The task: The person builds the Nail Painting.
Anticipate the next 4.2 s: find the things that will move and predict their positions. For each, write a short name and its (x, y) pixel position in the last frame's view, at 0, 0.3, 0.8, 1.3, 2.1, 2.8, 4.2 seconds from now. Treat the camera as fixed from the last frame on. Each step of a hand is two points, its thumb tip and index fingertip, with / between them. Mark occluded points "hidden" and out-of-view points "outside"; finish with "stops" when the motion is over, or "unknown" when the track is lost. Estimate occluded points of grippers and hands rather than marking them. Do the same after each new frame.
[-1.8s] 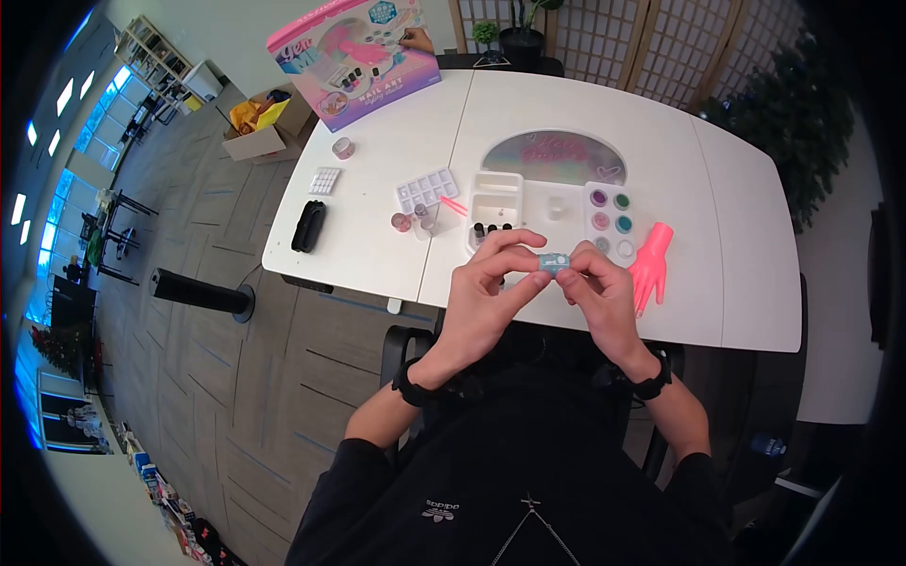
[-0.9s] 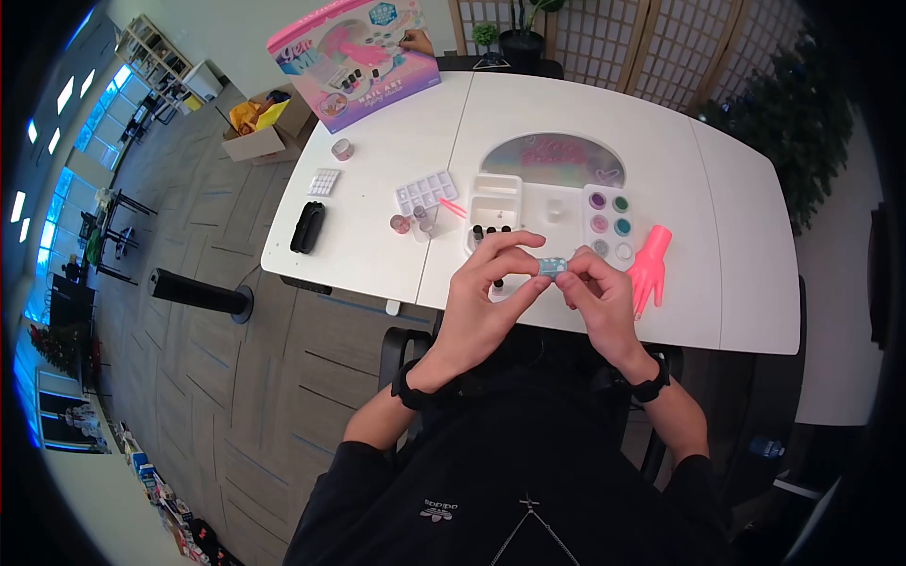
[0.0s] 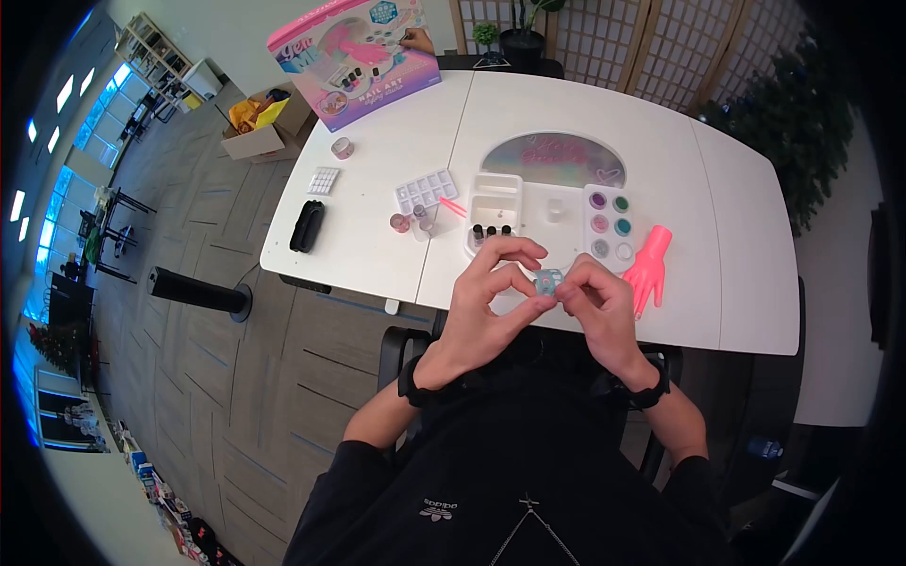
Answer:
small jar of blue decorations: (548, 282) (551, 286) (545, 279) (544, 281) (528, 262) (515, 251) (488, 218)
left hand: (548, 302)/(528, 303) (552, 307)/(534, 305) (534, 276)/(523, 286) (530, 272)/(523, 291) (521, 275)/(514, 273) (513, 261)/(518, 240) (481, 216)/(479, 214)
right hand: (553, 291)/(553, 297) (559, 283)/(558, 298) (548, 300)/(546, 289) (541, 297)/(546, 291) (533, 276)/(538, 268) (522, 269)/(528, 259) (540, 274)/(540, 260)

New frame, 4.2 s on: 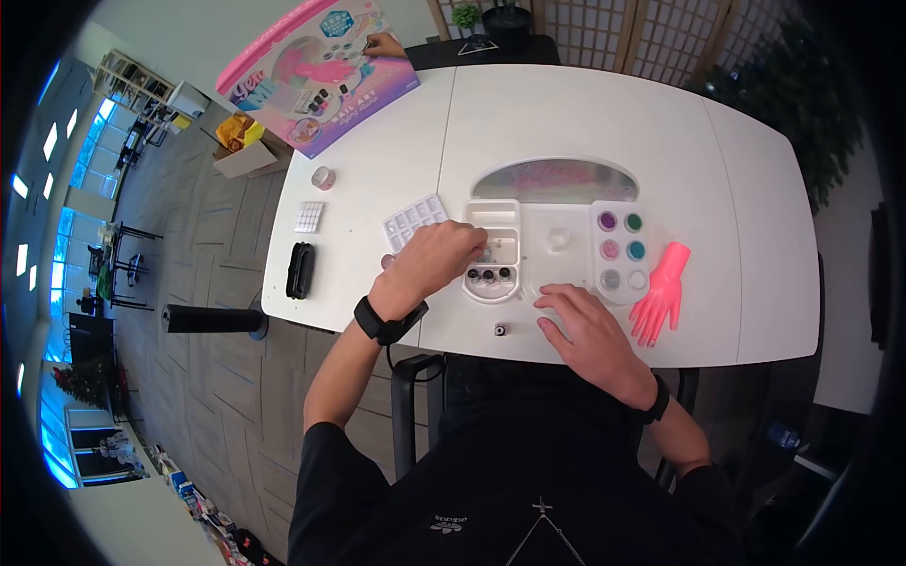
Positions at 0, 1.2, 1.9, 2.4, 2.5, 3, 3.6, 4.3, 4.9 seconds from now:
small jar of pink decorations: (388, 262) (388, 262) (388, 262) (388, 262) (388, 262) (390, 263) (392, 264) (405, 275) (537, 363)
left hand: (476, 252)/(474, 249) (473, 250)/(482, 243) (473, 253)/(478, 248) (463, 250)/(479, 244) (461, 250)/(479, 243) (393, 260)/(403, 252) (392, 272)/(385, 266) (399, 296)/(394, 288) (526, 379)/(521, 371)
right hand: (542, 323)/(542, 305) (544, 322)/(545, 300) (545, 321)/(545, 300) (546, 320)/(546, 299) (546, 320)/(545, 298) (542, 332)/(555, 327) (547, 345)/(554, 339) (542, 356)/(539, 339) (530, 374)/(533, 355)

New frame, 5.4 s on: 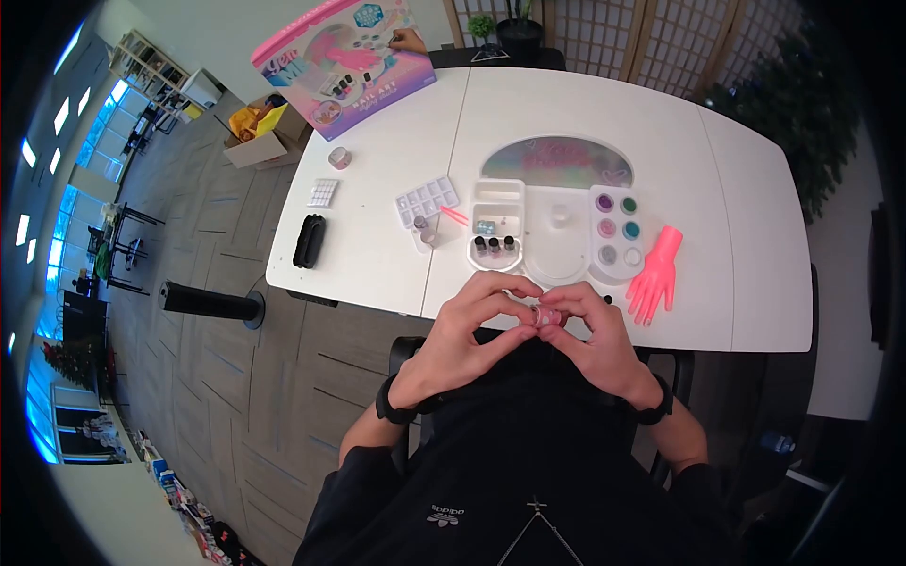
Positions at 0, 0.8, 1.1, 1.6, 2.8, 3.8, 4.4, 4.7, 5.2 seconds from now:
small jar of pink decorations: (548, 316) (547, 311) (537, 301) (549, 301) (547, 306) (551, 294) (554, 309) stops
left hand: (527, 337)/(532, 321) (532, 325)/(533, 313) (527, 305)/(527, 300) (536, 318)/(538, 306) (536, 319)/(538, 309) (536, 312)/(543, 295) (537, 319)/(545, 308) (538, 330)/(550, 310) (542, 321)/(547, 307)
right hand: (537, 334)/(544, 299) (556, 302)/(538, 296) (537, 329)/(548, 286) (545, 315)/(553, 288) (543, 322)/(546, 295) (551, 307)/(552, 286) (556, 308)/(541, 313) (567, 296)/(554, 322) (567, 294)/(553, 322)

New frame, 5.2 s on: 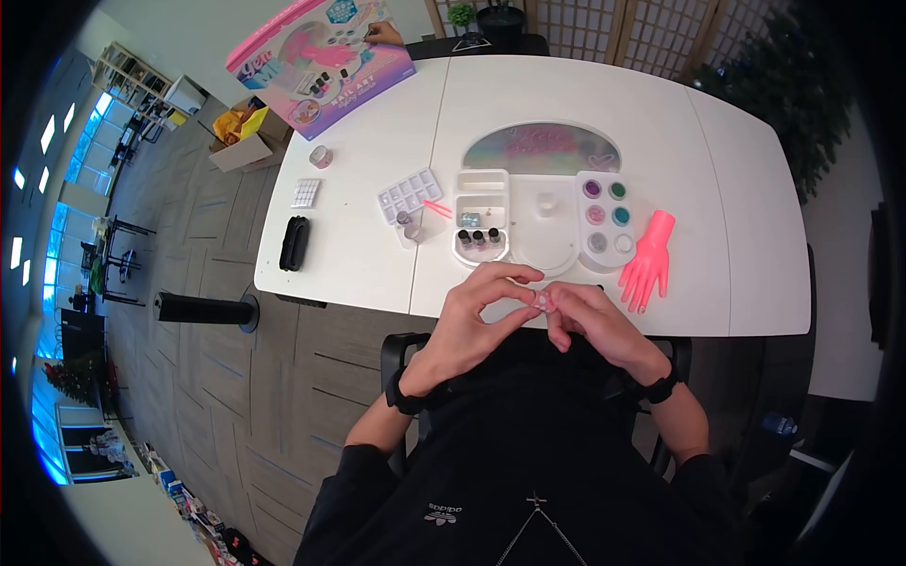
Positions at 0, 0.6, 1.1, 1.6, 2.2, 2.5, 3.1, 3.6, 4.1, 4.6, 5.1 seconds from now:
small jar of pink decorations: (545, 300) (544, 293) (550, 295) (545, 297) (542, 291) (539, 291) (523, 288) (474, 206) stops
left hand: (531, 316)/(534, 301) (531, 298)/(537, 289) (535, 311)/(541, 296) (534, 309)/(534, 298) (533, 306)/(536, 295) (528, 304)/(528, 293) (511, 297)/(509, 285) (470, 211)/(464, 204) stops
right hand: (555, 286)/(542, 316) (540, 308)/(544, 282) (548, 299)/(548, 291) (543, 298)/(540, 295) (547, 297)/(547, 285) (545, 300)/(546, 289) (530, 302)/(526, 288) (522, 289)/(522, 251) (531, 287)/(532, 252) stops

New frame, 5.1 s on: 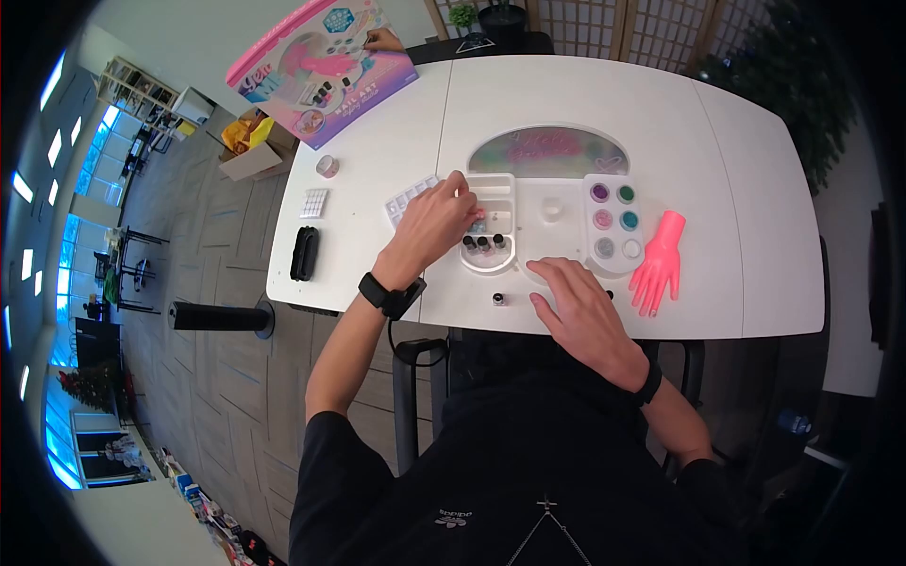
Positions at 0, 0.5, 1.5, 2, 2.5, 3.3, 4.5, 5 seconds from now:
small clear jar of pale decorations: hidden hidden (416, 245) (501, 295) (533, 309) (539, 330) (544, 315) (546, 327)
left hand: (479, 215)/(467, 212) (467, 212)/(465, 209) (422, 256)/(420, 248) (507, 299)/(487, 312) (526, 329)/(524, 324) (530, 348)/(532, 335) (535, 329)/(533, 330) (537, 341)/(533, 333)
right hand: (535, 297)/(535, 265) (537, 298)/(535, 267) (542, 305)/(536, 283) (523, 330)/(515, 302) (538, 318)/(540, 294) (551, 309)/(533, 329) (543, 325)/(549, 303) (556, 316)/(539, 335)

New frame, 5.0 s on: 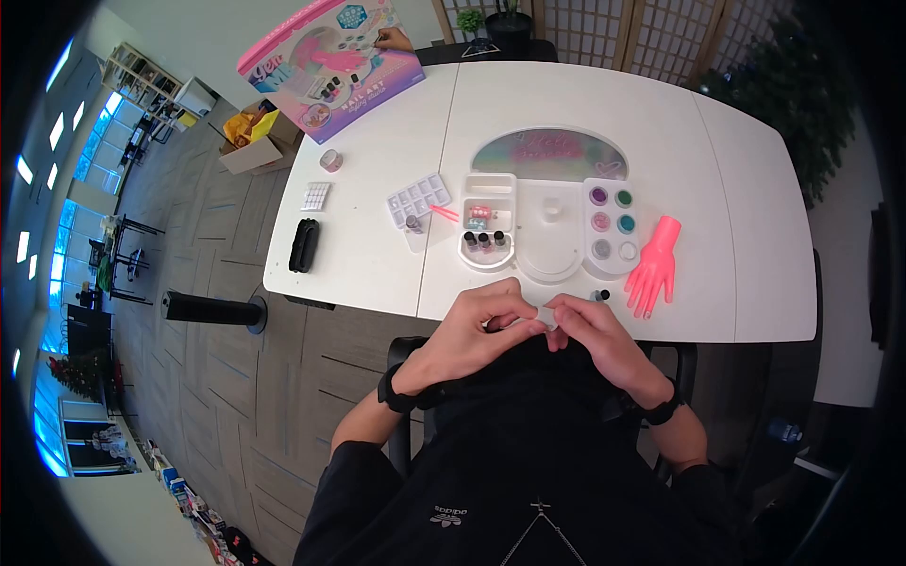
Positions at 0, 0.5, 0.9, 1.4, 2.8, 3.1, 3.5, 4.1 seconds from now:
small clear jar of pale decorations: (546, 317) (548, 311) (546, 291) (549, 293) (501, 215) stops
left hand: (536, 333)/(532, 325) (539, 321)/(539, 315) (533, 295)/(537, 298) (536, 299)/(540, 294) (493, 220)/(491, 214) stops
right hand: (556, 308)/(538, 328) (559, 300)/(542, 326) (549, 308)/(561, 293) (552, 303)/(563, 299) (543, 305)/(537, 280) stops

